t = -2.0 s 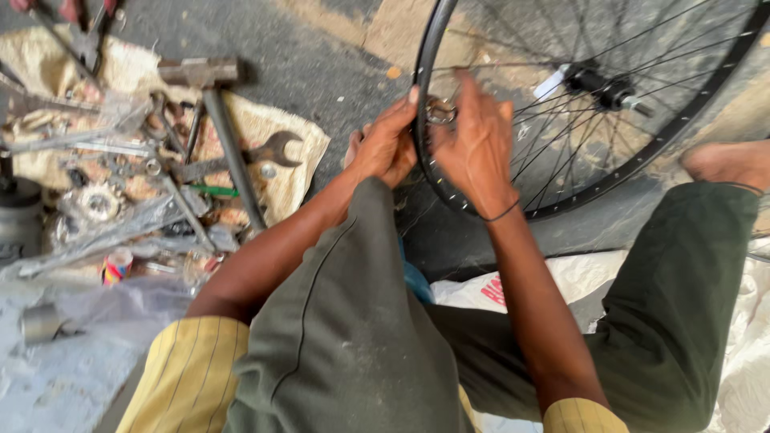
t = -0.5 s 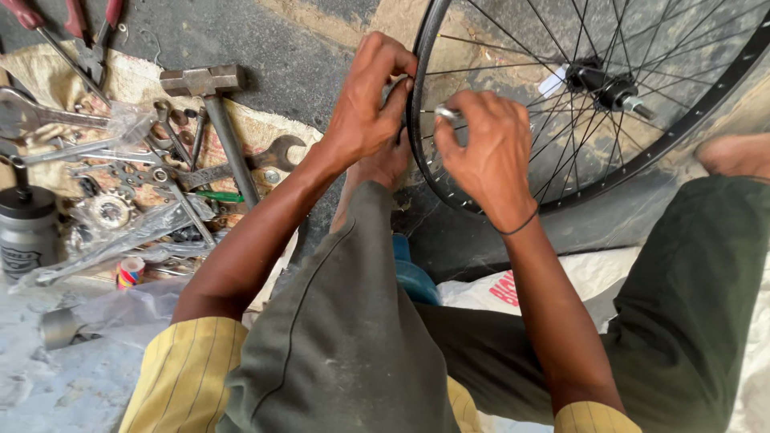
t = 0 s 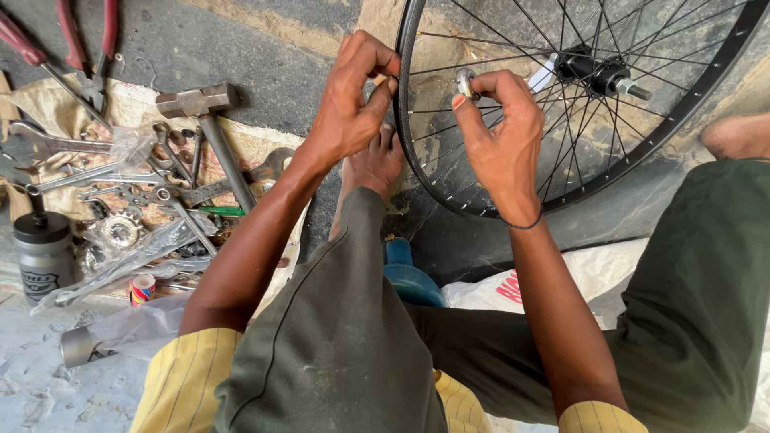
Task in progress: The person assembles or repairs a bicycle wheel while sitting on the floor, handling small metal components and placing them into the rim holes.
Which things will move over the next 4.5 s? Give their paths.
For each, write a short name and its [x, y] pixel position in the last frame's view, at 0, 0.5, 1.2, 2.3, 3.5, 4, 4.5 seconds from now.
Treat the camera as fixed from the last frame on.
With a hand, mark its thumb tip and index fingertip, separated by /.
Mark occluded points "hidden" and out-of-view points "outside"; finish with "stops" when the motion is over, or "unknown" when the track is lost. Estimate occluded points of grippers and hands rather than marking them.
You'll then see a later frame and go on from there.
black spoked bicycle wheel: [590, 70] [603, 68] [597, 75] [596, 72] [595, 63] [598, 55] [595, 54]
round silver spoke wrench: [464, 84] [437, 80] [424, 100] [420, 101] [426, 66] [432, 69] [432, 73]
left hand: [388, 86]/[390, 77] [402, 71]/[409, 83] [391, 90]/[410, 97] [392, 89]/[412, 96] [403, 50]/[421, 63] [400, 59]/[428, 68] [403, 59]/[427, 68]
right hand: [461, 96]/[474, 89] [433, 102]/[440, 54] [446, 103]/[437, 64] [432, 112]/[433, 96] [440, 85]/[436, 66] [440, 85]/[441, 52] [435, 99]/[432, 47]

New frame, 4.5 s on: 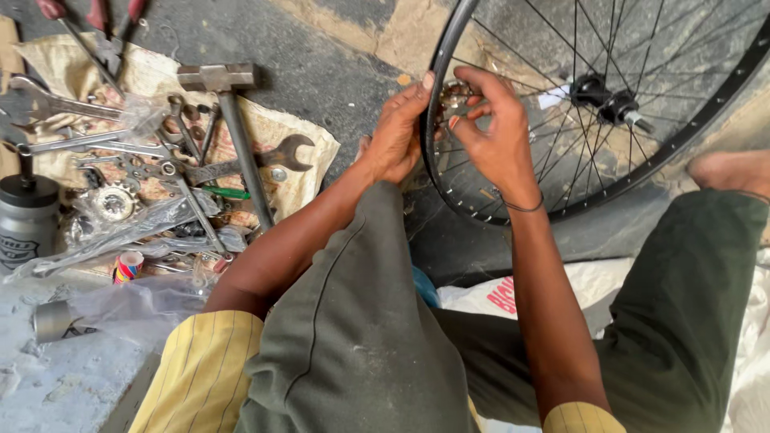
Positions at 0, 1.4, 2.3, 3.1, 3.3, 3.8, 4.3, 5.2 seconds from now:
black spoked bicycle wheel: [602, 99] [594, 95] [596, 101] [592, 94] [595, 93] [591, 95] [582, 85] [595, 111]
round silver spoke wrench: [454, 95] [457, 87] [465, 86] [454, 92] [453, 97] [476, 97] [513, 230] [490, 142]
left hand: [427, 79]/[446, 90] [436, 72]/[446, 97] [433, 69]/[452, 77] [431, 67]/[428, 45] [436, 57]/[432, 47] [421, 68]/[421, 53] [420, 42]/[420, 33] [400, 109]/[398, 102]

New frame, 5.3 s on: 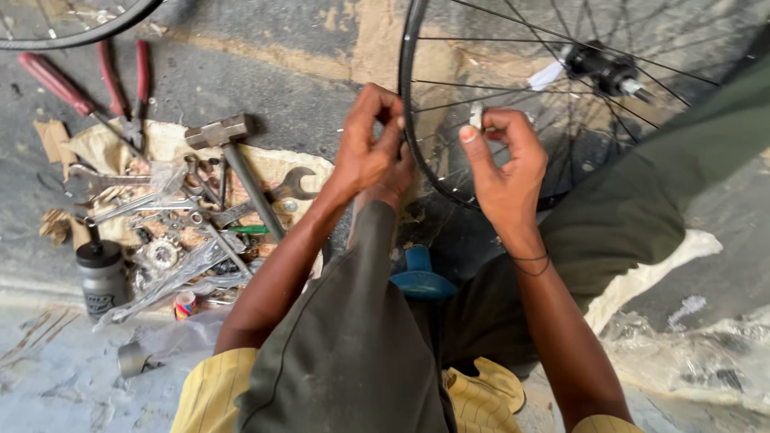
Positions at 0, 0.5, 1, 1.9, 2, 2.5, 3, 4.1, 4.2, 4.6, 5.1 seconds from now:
black spoked bicycle wheel: [596, 67] [590, 63] [592, 70] [591, 72] [595, 73] [592, 74] [583, 60] [590, 63] [590, 59] [580, 62] [583, 74]
round silver spoke wrench: [476, 117] [459, 117] [459, 116] [474, 182] [475, 181] [493, 143] [429, 117] [434, 120] [434, 117] [429, 123] [436, 123]
left hand: [402, 120]/[397, 114] [403, 121]/[399, 114] [404, 128]/[399, 118] [406, 124]/[402, 117] [407, 127]/[403, 117] [391, 87]/[395, 86] [401, 108]/[418, 112] [407, 107]/[431, 110] [406, 107]/[428, 111] [403, 107]/[424, 110] [396, 109]/[403, 103]
right hand: [470, 129]/[479, 124] [446, 131]/[467, 115] [448, 130]/[464, 111] [461, 193]/[479, 187] [461, 192]/[478, 187] [475, 156]/[501, 145] [432, 129]/[435, 104] [436, 131]/[436, 98] [437, 131]/[434, 104] [431, 135]/[433, 111] [425, 128]/[440, 122]

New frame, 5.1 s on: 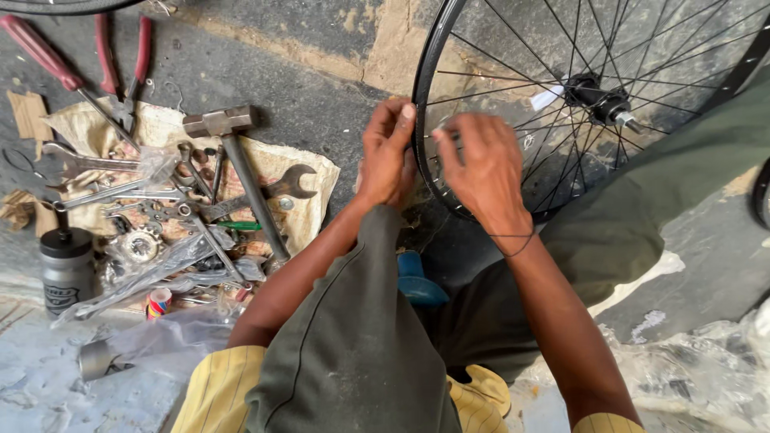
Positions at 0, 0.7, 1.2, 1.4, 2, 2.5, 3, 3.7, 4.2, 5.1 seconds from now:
black spoked bicycle wheel: [596, 99] [608, 97] [614, 93] [608, 88] [602, 93] [609, 92] [612, 92] [605, 92] [601, 93] [595, 91]
round silver spoke wrench: [445, 130] [433, 108] [436, 102] [434, 100] [431, 104] [434, 103] stops
left hand: [407, 112]/[413, 106] [403, 99]/[412, 107] [402, 93]/[427, 99] [402, 92]/[423, 102] [401, 90]/[419, 105] [403, 91]/[426, 101] [416, 85]/[409, 67] [409, 81]/[424, 93] [410, 88]/[427, 98] [411, 86]/[430, 98]
right hand: [437, 134]/[452, 130] [442, 122]/[444, 95] [441, 114]/[443, 89] [437, 121]/[444, 89] [431, 121]/[440, 88] [437, 116]/[444, 76] [436, 123]/[442, 90] [442, 112]/[446, 80] [435, 122]/[447, 98] [439, 122]/[445, 95]

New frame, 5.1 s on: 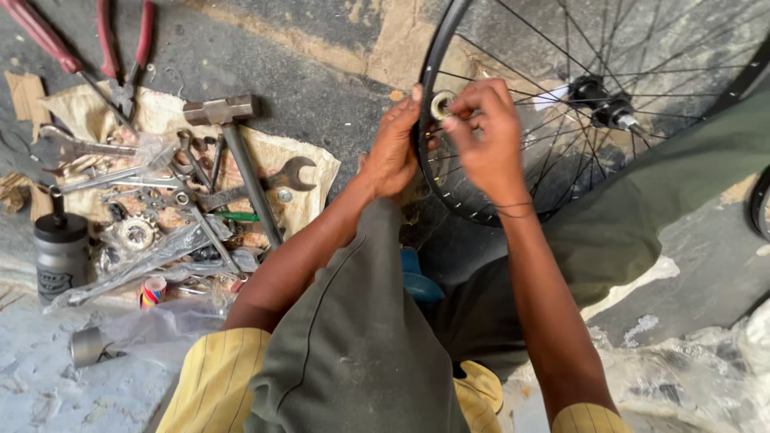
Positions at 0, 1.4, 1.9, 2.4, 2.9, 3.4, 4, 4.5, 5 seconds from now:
black spoked bicycle wheel: [598, 101] [603, 100] [606, 97] [606, 95] [619, 94] [611, 92] [611, 89] [611, 100] [609, 93]
round silver spoke wrench: [443, 105] [447, 103] [444, 92] [444, 94] [448, 95] [442, 92] [444, 96] [475, 90] [445, 112]
left hand: [417, 89]/[435, 101] [418, 85]/[430, 94] [416, 85]/[433, 87] [414, 90]/[433, 93] [412, 149]/[402, 132] [410, 95]/[425, 90] [417, 89]/[431, 86] [426, 47]/[428, 72] [420, 98]/[436, 100]
right hand: [444, 125]/[451, 100] [451, 107]/[462, 85] [444, 122]/[456, 81] [446, 112]/[455, 86] [448, 103]/[462, 82] [446, 107]/[455, 80] [447, 107]/[452, 83] [461, 109]/[476, 95] [445, 122]/[452, 100]

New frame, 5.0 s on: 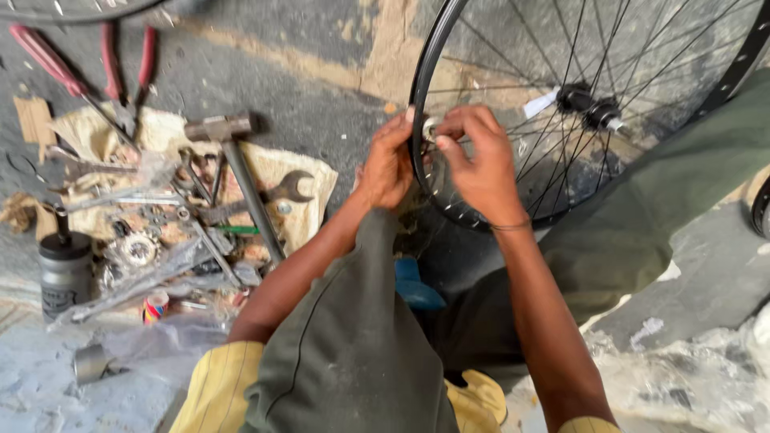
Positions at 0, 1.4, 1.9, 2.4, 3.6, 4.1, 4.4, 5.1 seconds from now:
black spoked bicycle wheel: [587, 106] [597, 107] [446, 87] [437, 72] [585, 128] [537, 107] [550, 115] [546, 121]
round silver spoke wrench: [432, 127] [441, 124] [449, 89] [440, 81] [456, 120] [416, 109] [401, 98] [392, 113]
left hand: [408, 115]/[423, 117] [428, 101]/[436, 117] [296, 333]/[299, 351] [268, 363]/[328, 362] [104, 256]/[219, 204] [353, 96]/[369, 118] [371, 94]/[388, 110] [363, 91]/[387, 106]
right hand: [433, 137]/[439, 116] [451, 138]/[463, 127] [457, 106]/[455, 84] [445, 89]/[448, 73] [466, 134]/[470, 116] [404, 124]/[425, 100] [403, 126]/[412, 83] [394, 133]/[398, 100]

